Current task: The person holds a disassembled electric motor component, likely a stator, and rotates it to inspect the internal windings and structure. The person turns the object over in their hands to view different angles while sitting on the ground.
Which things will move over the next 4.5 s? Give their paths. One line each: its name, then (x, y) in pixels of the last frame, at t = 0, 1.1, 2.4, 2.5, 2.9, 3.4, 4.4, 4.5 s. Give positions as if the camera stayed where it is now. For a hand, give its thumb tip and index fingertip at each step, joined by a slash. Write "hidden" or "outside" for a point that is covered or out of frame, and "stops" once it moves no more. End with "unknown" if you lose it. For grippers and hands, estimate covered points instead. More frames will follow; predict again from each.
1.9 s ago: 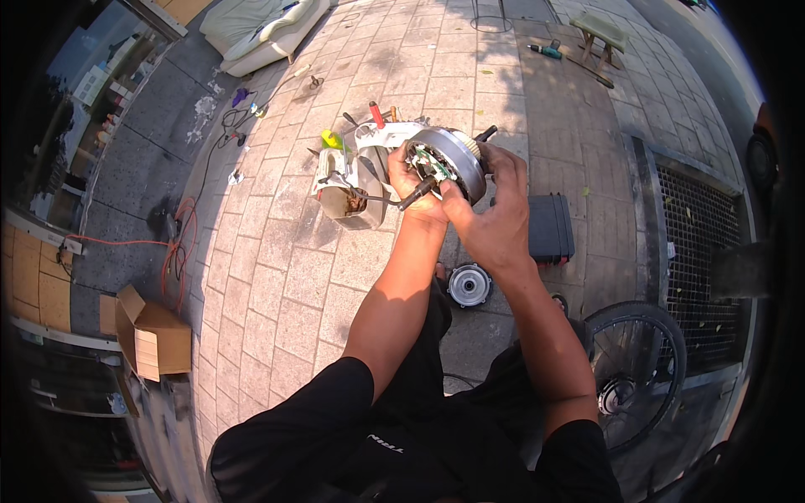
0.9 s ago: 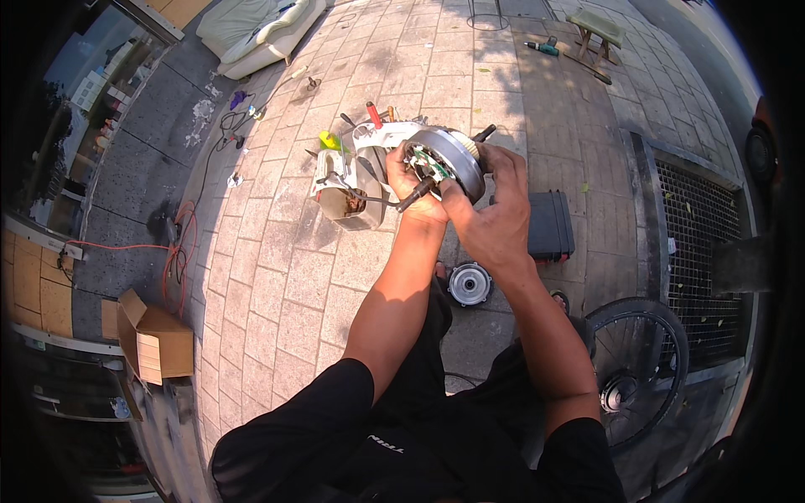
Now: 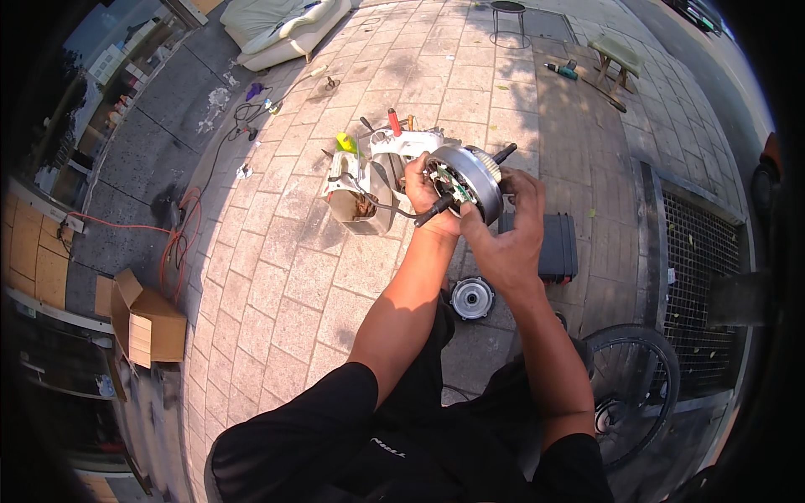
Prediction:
silver hub motor core with axle and cable: (464, 182) (453, 194) (463, 179) (461, 179) (460, 179) (459, 185) (457, 181) (456, 178)
left hand: (414, 153)/(449, 144) (399, 162)/(429, 151) (422, 158)/(452, 147) (422, 160)/(454, 149) (419, 161)/(457, 154) (414, 164)/(448, 155) (415, 160)/(444, 149) (415, 158)/(443, 147)
right hand: (475, 210)/(503, 173) (461, 236)/(499, 187) (460, 205)/(496, 160) (459, 204)/(496, 158) (454, 204)/(494, 158) (451, 210)/(491, 165) (455, 216)/(495, 159) (457, 217)/(496, 159)

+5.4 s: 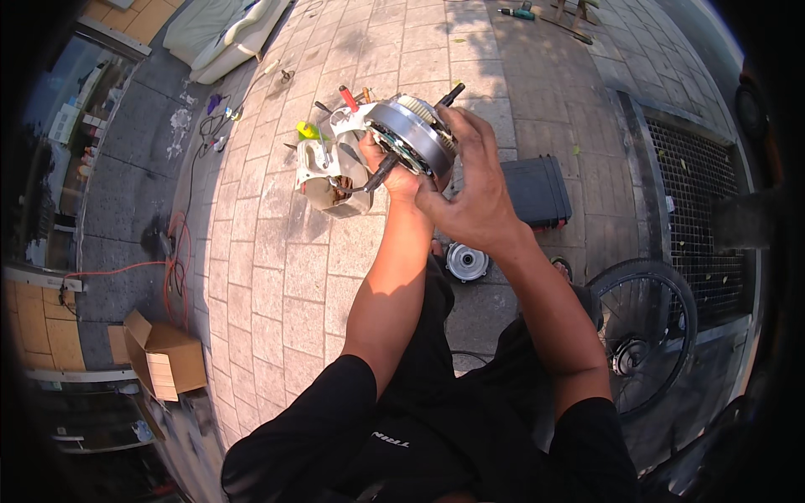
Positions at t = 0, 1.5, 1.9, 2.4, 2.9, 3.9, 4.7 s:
silver hub motor core with axle and cable: (411, 137) (419, 140) (429, 137) stops
left hand: (366, 128)/(396, 109) (374, 128)/(401, 110) (375, 126)/(407, 106) (377, 125)/(413, 104) (375, 126)/(414, 103) (380, 124)/(410, 108) (384, 124)/(414, 106)
right hand: (428, 181)/(447, 110) (421, 172)/(455, 110) (434, 157)/(464, 109) (443, 151)/(470, 110) (448, 148)/(470, 112) stops

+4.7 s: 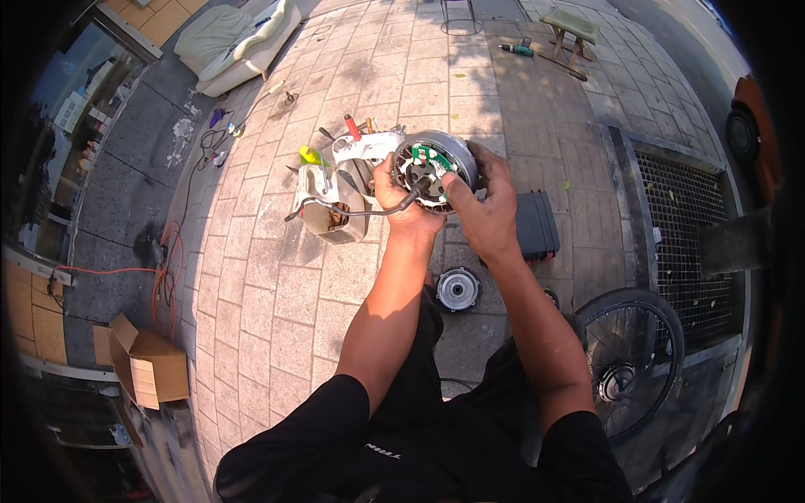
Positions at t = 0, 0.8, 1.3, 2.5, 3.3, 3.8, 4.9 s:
silver hub motor core with axle and cable: (434, 170) (435, 171) (434, 172) (440, 175) (448, 180) (451, 174) (467, 184)
left hand: (387, 156)/(416, 141) (383, 160)/(412, 140) (381, 160)/(414, 141) (390, 160)/(424, 140) (398, 159)/(427, 146) (399, 155)/(431, 141) (419, 155)/(440, 151)
right hand: (449, 179)/(471, 147) (454, 173)/(465, 147) (451, 179)/(462, 145) (449, 187)/(471, 148) (463, 180)/(476, 147) (455, 184)/(483, 153) (475, 186)/(490, 160)

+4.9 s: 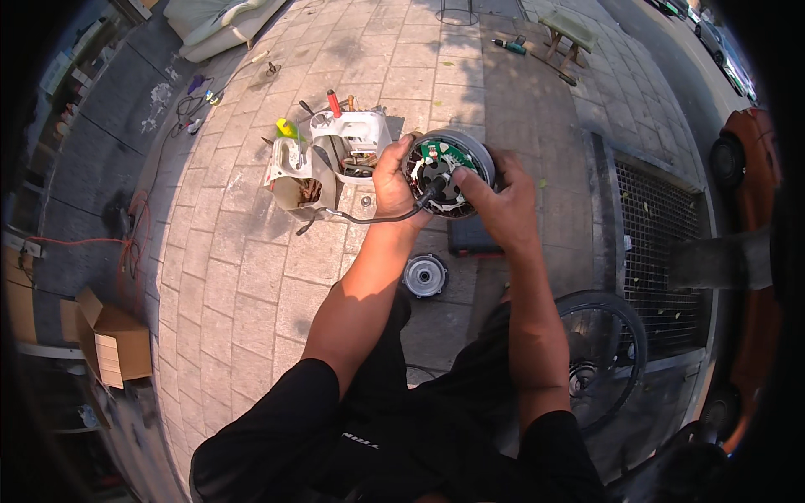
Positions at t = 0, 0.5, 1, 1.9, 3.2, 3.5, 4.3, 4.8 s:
silver hub motor core with axle and cable: (449, 172) (454, 174) (461, 176) (452, 177) (428, 168) stops
left hand: (402, 138)/(425, 136) (408, 138)/(432, 140) (417, 139)/(434, 139) (393, 139)/(424, 135) (371, 140)/(401, 134) (372, 140)/(399, 135) stops
right hand: (458, 175)/(474, 150) (465, 175)/(478, 154) (472, 173)/(486, 157) (458, 189)/(480, 151) (427, 181)/(455, 142) (427, 176)/(453, 143) (431, 172)/(450, 145) (427, 179)/(448, 144)

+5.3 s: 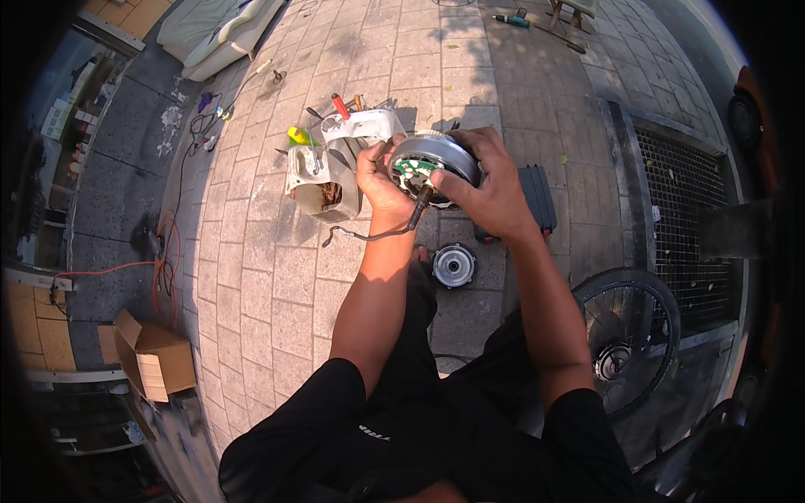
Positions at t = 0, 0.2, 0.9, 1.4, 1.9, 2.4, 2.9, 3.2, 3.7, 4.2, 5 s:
silver hub motor core with axle and cable: (435, 166) (433, 167) (448, 163) (472, 165) (529, 147) (487, 209) (482, 183) (479, 185) (495, 193) (463, 183) (405, 181)
left hand: (371, 143)/(396, 138) (370, 144)/(395, 138) (399, 145)/(428, 133) (417, 139)/(449, 133) (406, 161)/(453, 149) (483, 183)/(484, 182) (484, 214)/(466, 152) (477, 214)/(455, 148) (490, 215)/(475, 157) (455, 193)/(445, 155) (399, 200)/(384, 154)
right hand: (436, 179)/(454, 138) (434, 180)/(453, 137) (461, 156)/(466, 143) (507, 146)/(486, 141) (565, 137)/(540, 125) (504, 188)/(495, 190) (488, 209)/(505, 158) (482, 214)/(502, 155) (499, 214)/(517, 164) (469, 195)/(479, 159) (412, 202)/(423, 147)

